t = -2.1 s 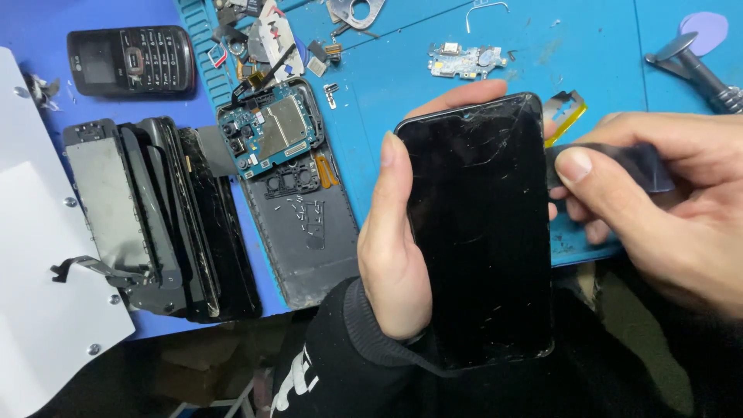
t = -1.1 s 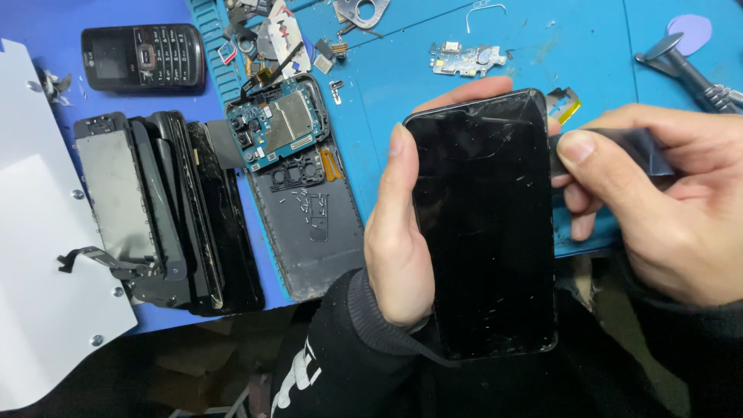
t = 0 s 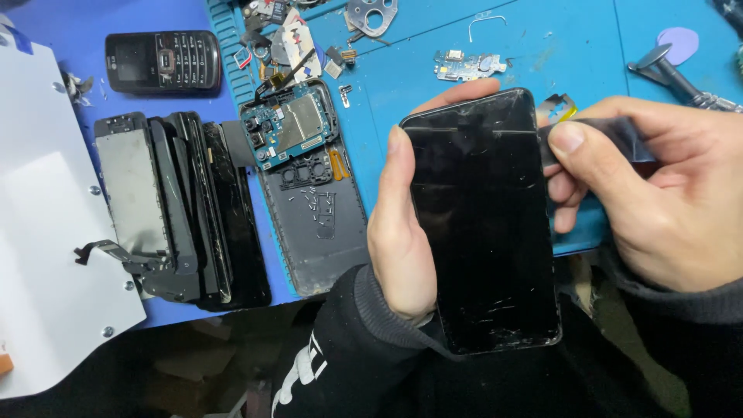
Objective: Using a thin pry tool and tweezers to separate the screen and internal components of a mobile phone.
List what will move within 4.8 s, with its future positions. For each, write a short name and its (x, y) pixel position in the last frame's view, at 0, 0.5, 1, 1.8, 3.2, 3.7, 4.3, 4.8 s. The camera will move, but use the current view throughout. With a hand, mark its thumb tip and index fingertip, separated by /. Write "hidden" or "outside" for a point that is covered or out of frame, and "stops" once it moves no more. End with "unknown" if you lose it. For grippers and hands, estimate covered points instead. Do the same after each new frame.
cracked black smartphone: (484, 221) (481, 223) (482, 221) (477, 219) (468, 222) (474, 223) (470, 223) (467, 225)
thin translucent plastic pry sheet: (606, 138) (613, 141) (609, 140) (599, 128) (591, 180) (593, 220) (563, 218) (558, 219)
left hand: (394, 126)/(482, 110) (400, 129)/(490, 116) (388, 139)/(479, 120) (385, 131)/(477, 113) (369, 131)/(463, 108) (374, 130)/(468, 111) (379, 141)/(467, 118) (377, 135)/(468, 113)
right hand: (560, 128)/(545, 152) (564, 135)/(552, 156) (570, 123)/(556, 147) (556, 117)/(549, 138) (549, 179)/(546, 197) (563, 224)/(555, 206) (529, 122)/(533, 115) (544, 121)/(559, 128)

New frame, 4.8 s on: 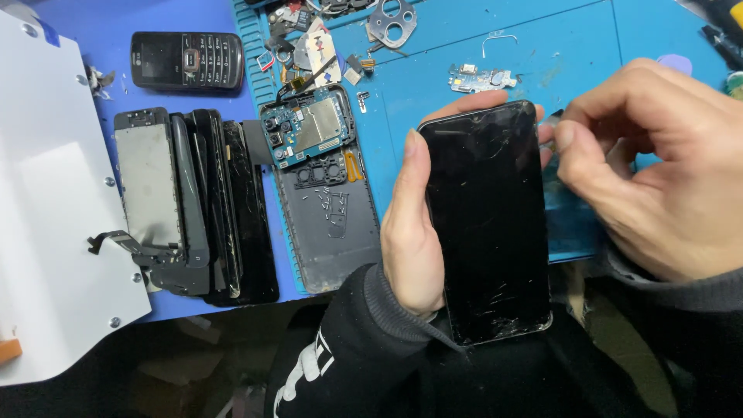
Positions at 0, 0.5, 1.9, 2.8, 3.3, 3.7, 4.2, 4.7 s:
cracked black smartphone: (489, 222) (488, 221) (491, 225) (492, 231) (492, 230) (498, 236) stops
thin translucent plastic pry sheet: (577, 218) (595, 222) (616, 214) (622, 147) (621, 144) (628, 148) (631, 132) (632, 125)
left hand: (410, 133)/(494, 119) (400, 130)/(491, 99) (404, 127)/(497, 96) (414, 137)/(505, 112) (421, 142)/(505, 128) (434, 142)/(518, 130) (436, 145)/(524, 134) (430, 140)/(519, 124)
right hand: (563, 130)/(576, 138) (585, 130)/(586, 108) (560, 203)/(552, 209) (572, 130)/(558, 150) (568, 128)/(556, 147) (574, 129)/(557, 149) (568, 122)/(552, 131) (590, 127)/(569, 134)

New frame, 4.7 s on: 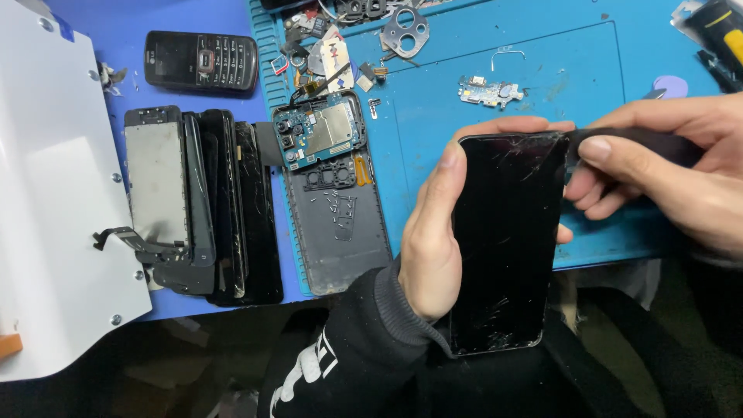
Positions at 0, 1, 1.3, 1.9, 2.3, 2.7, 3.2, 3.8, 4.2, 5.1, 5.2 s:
cracked black smartphone: (506, 242) (505, 244) (506, 247) (499, 248) (491, 247) (488, 253) (488, 252) (500, 253) stops
thin translucent plastic pry sheet: (630, 140) (633, 130) (636, 142) (610, 125) (621, 121) (610, 131) (614, 134) (631, 146) (630, 140) (624, 125) (638, 133)
left hand: (445, 144)/(529, 133) (456, 140)/(541, 141) (457, 141)/(543, 145) (450, 134)/(537, 139) (447, 129)/(541, 140) (449, 130)/(541, 138) (457, 133)/(542, 138) (472, 145)/(557, 146) (460, 147)/(547, 144) (452, 142)/(536, 150) (457, 141)/(540, 151)
right hand: (591, 141)/(570, 147) (597, 151)/(584, 147) (594, 148)/(574, 160) (567, 149)/(559, 143) (571, 134)/(559, 140) (564, 141)/(549, 129) (582, 148)/(560, 137) (589, 156)/(572, 152) (586, 148)/(561, 158) (605, 134)/(578, 140) (599, 143)/(583, 142)

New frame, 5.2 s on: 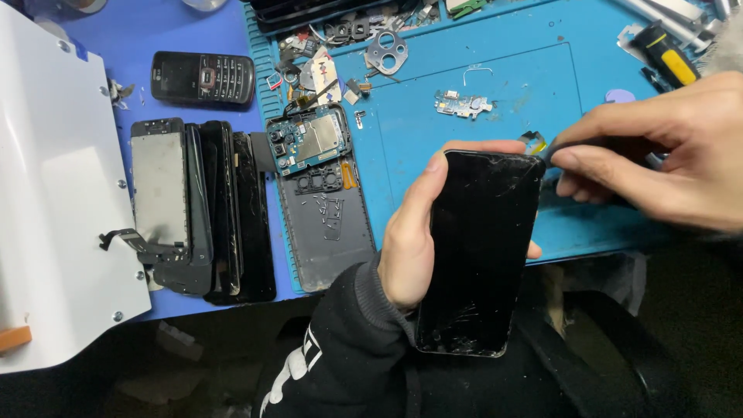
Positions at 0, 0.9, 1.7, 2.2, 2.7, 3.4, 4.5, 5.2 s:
thin translucent plastic pry sheet: (598, 144) (598, 156) (586, 147) (594, 131) (593, 145) (588, 138) (587, 136) (581, 136)
left hand: (435, 152)/(510, 160) (444, 154)/(520, 159) (441, 146)/(518, 151) (434, 137)/(514, 132) (441, 146)/(518, 151) (430, 146)/(508, 143) stops
right hand: (565, 154)/(551, 154) (561, 157)/(543, 156) (557, 159)/(537, 155) (551, 139)/(534, 144) (555, 143)/(538, 145) (549, 144)/(536, 147) (544, 135)/(534, 143) (543, 138)/(532, 144)

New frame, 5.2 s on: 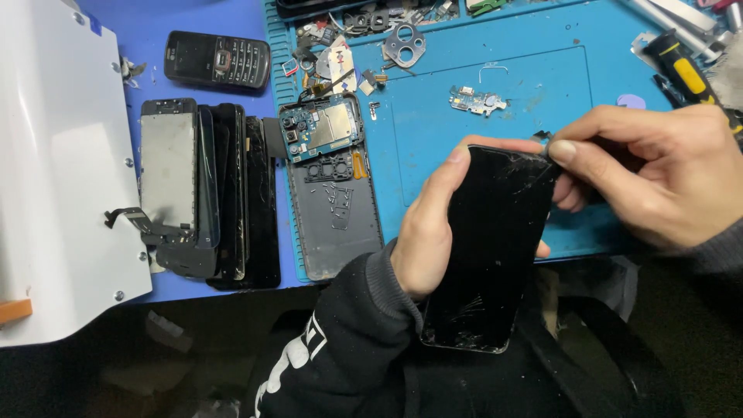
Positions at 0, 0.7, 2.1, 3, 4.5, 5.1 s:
thin translucent plastic pry sheet: (604, 146) (604, 152) (608, 144) (593, 139) (575, 149) (594, 145)
right hand: (565, 146)/(552, 151) (577, 145)/(557, 141) (568, 141)/(553, 144) (560, 139)/(547, 144) (586, 142)/(558, 144) (594, 142)/(565, 142)

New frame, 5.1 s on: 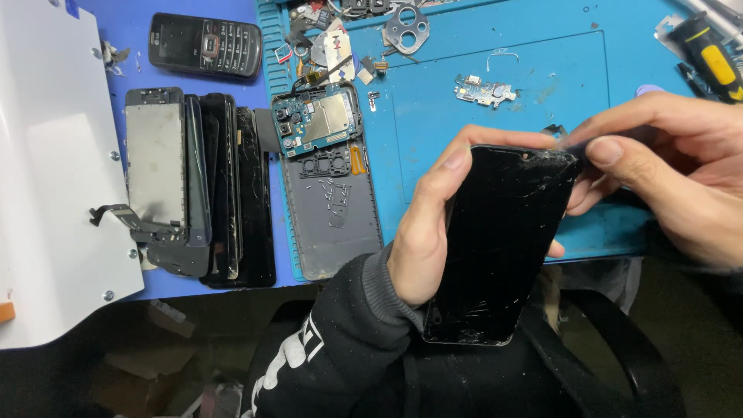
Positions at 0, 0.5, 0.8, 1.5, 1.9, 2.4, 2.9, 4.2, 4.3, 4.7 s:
cracked black smartphone: (496, 243) (477, 229) (481, 231) (484, 234) (485, 233) (490, 235) (496, 237) stops
thin translucent plastic pry sheet: (604, 142) (550, 99) (551, 96) (563, 111) (565, 106) (571, 123) hidden hidden hidden hidden
razor blade with yellow tape: (555, 132) (555, 132) (563, 133) (584, 135) (596, 136) (637, 109) (565, 129) (544, 139) (545, 141) (550, 131)
left hand: (461, 147)/(533, 156) (420, 136)/(507, 133) (411, 138)/(499, 134) (425, 140)/(505, 145) (429, 140)/(507, 144) (439, 137)/(520, 148) (452, 142)/(532, 147) (460, 147)/(536, 156) (458, 146)/(539, 156) (456, 144)/(533, 167)
right hand: (604, 139)/(572, 138) (679, 127)/(683, 118) (595, 170)/(551, 138) (597, 148)/(584, 130) (581, 167)/(568, 133) (654, 94)/(630, 105) (578, 132)/(571, 116) (577, 139)/(550, 133) (578, 139)/(553, 132) (564, 135)/(552, 121)

